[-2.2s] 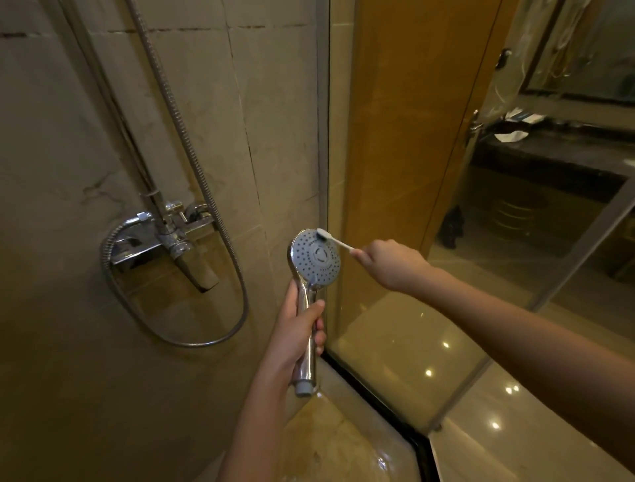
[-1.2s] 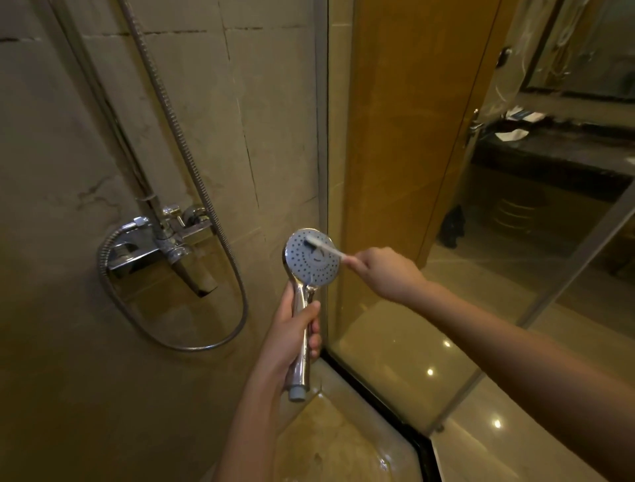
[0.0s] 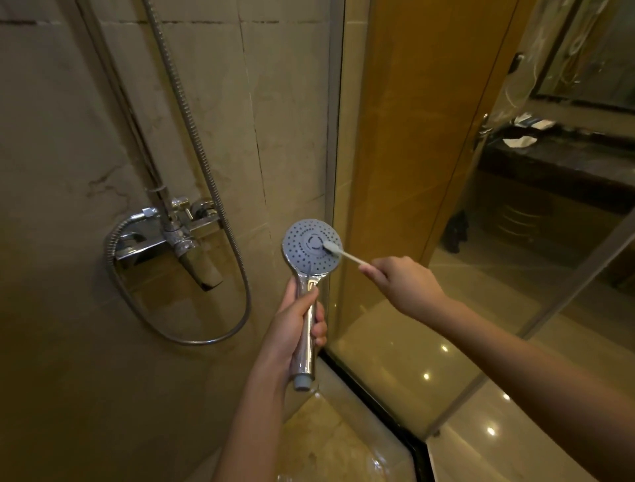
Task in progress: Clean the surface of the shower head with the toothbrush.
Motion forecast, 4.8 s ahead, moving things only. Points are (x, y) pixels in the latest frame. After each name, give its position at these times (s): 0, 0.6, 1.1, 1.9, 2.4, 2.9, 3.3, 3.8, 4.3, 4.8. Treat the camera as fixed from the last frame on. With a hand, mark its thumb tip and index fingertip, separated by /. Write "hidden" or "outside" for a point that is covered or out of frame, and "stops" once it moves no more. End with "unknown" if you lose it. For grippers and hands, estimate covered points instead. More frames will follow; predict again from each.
white toothbrush: (350, 256) (341, 277) (336, 266) (350, 250) (346, 268) (334, 272) (339, 249) (335, 230) (335, 253) (334, 251)
left hand: (320, 289)/(319, 264) (324, 293)/(319, 264) (324, 293)/(319, 264) (328, 301)/(318, 268) (314, 291)/(315, 279) (311, 291)/(311, 275) (316, 303)/(315, 281) (315, 295)/(313, 267) (324, 302)/(314, 267) (330, 302)/(323, 269)
right hand: (355, 264)/(373, 285) (353, 279)/(376, 297) (345, 271)/(365, 291) (354, 258)/(376, 278) (352, 272)/(372, 292) (340, 275)/(364, 296) (340, 255)/(361, 278) (347, 234)/(342, 245) (361, 272)/(335, 246) (358, 267)/(334, 246)

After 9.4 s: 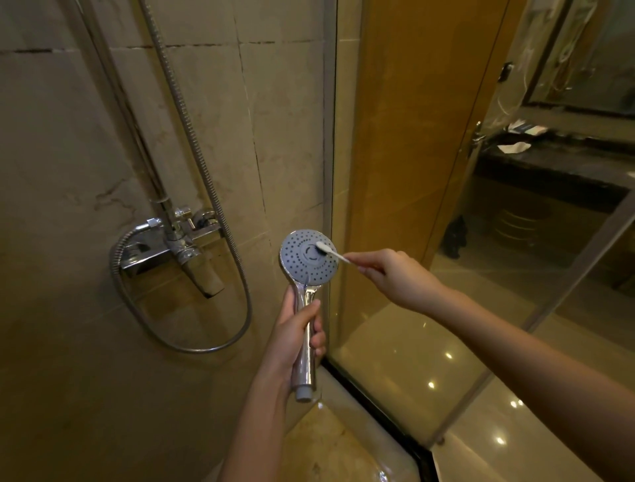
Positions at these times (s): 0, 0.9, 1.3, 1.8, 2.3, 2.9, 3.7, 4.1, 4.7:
white toothbrush: (340, 256) (336, 277) (346, 260) (333, 274) (330, 282) (338, 281) (326, 260) (332, 258) (338, 247)
right hand: (359, 264)/(338, 252) (356, 285)/(336, 274) (361, 268)/(345, 258) (346, 281)/(332, 277) (344, 290)/(331, 292) (350, 287)/(338, 292) (341, 269)/(327, 271) (348, 263)/(340, 266) (350, 254)/(340, 257)

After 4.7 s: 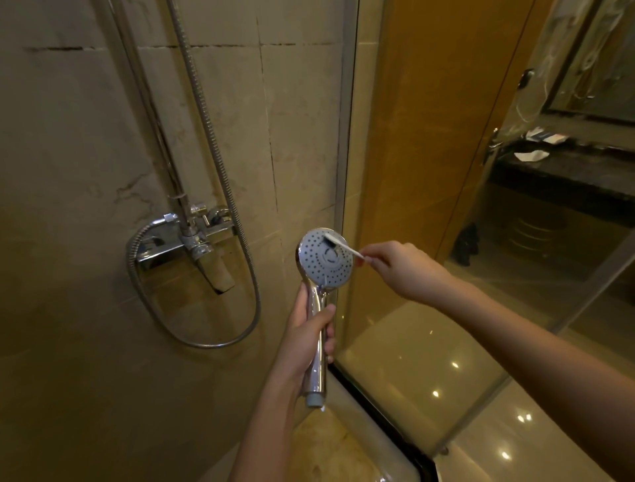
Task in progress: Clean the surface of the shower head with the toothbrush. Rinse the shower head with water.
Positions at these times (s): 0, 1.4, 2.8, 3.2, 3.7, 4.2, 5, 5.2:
chrome handheld shower head: (321, 284) (310, 286) (202, 360) (131, 390) (117, 392) (146, 369) (261, 105) (268, 50)
white toothbrush: (350, 249) (354, 260) (105, 323) outside outside outside stops
left hand: (337, 307)/(328, 272) (324, 306)/(319, 278) (213, 363)/(219, 375) (137, 403)/(139, 404) (125, 401)/(126, 407) (149, 363)/(153, 382) (256, 124)/(268, 118) (168, 70)/(180, 53)
right hand: (363, 257)/(351, 260) (363, 269)/(356, 273) (89, 336)/(82, 349) outside outside outside (247, 175)/(239, 182) (238, 122)/(247, 110)

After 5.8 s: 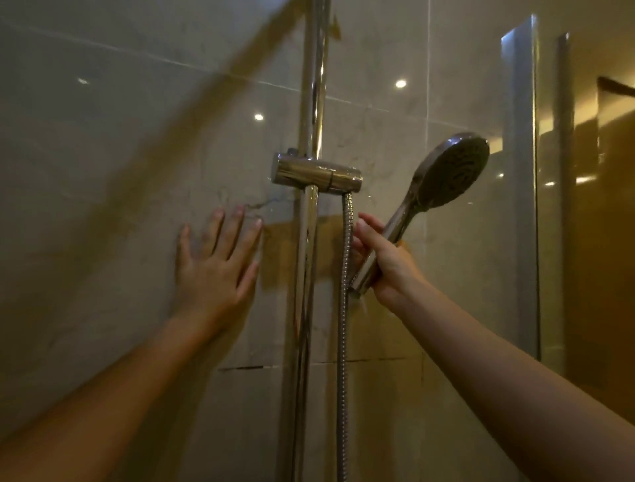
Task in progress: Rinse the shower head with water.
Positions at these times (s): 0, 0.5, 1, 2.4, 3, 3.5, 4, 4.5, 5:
chrome handheld shower head: (417, 202) (420, 176) (415, 160) outside outside outside outside outside outside
flexible metal shower hose: (343, 358) (354, 323) (371, 317) outside outside outside outside outside outside
left hand: (255, 260)/(253, 217) (254, 261)/(252, 220) (253, 262)/(253, 221) outside outside outside outside outside outside
right hand: (353, 225)/(353, 218) (353, 202)/(350, 190) (357, 194)/(346, 183) outside outside outside outside outside outside

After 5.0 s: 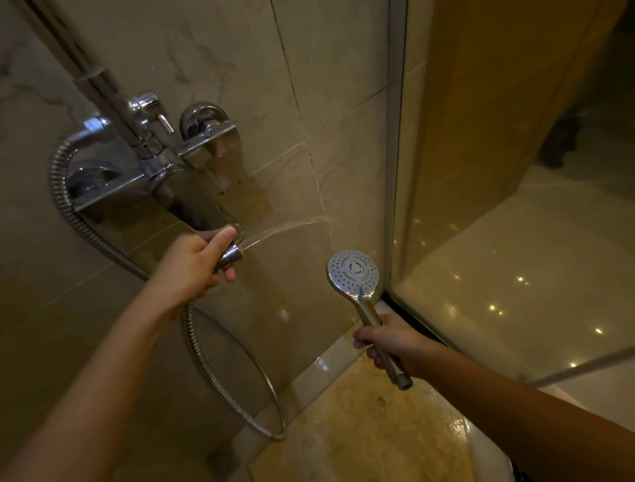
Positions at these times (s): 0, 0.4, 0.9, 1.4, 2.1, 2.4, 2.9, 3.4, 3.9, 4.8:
chrome handheld shower head: (361, 298) (362, 299) (382, 299) (388, 292) (390, 299) (389, 296) (386, 292) (385, 303) (385, 295) (378, 296)
flexible metal shower hose: (271, 390) (294, 388) (303, 394) (325, 382) (325, 385) (328, 382) (330, 371) (334, 378) (335, 381) (326, 377)
chrome faucet lever: (195, 202) (210, 226) stops
left hand: (231, 223)/(246, 243) (257, 270)/(275, 302) (341, 319)/(342, 330) (377, 321)/(378, 330) (371, 300)/(373, 312) (378, 308)/(380, 320) (374, 292)/(376, 306) (378, 299)/(382, 311) (378, 296)/(382, 307) (372, 290)/(375, 301)
right hand: (354, 337)/(360, 333) (360, 312)/(355, 331) (379, 310)/(378, 323) (385, 304)/(381, 313) (380, 323)/(379, 319) (383, 328)/(382, 320) (389, 296)/(376, 310) (386, 308)/(375, 313) (390, 289)/(375, 304) (382, 297)/(372, 304)

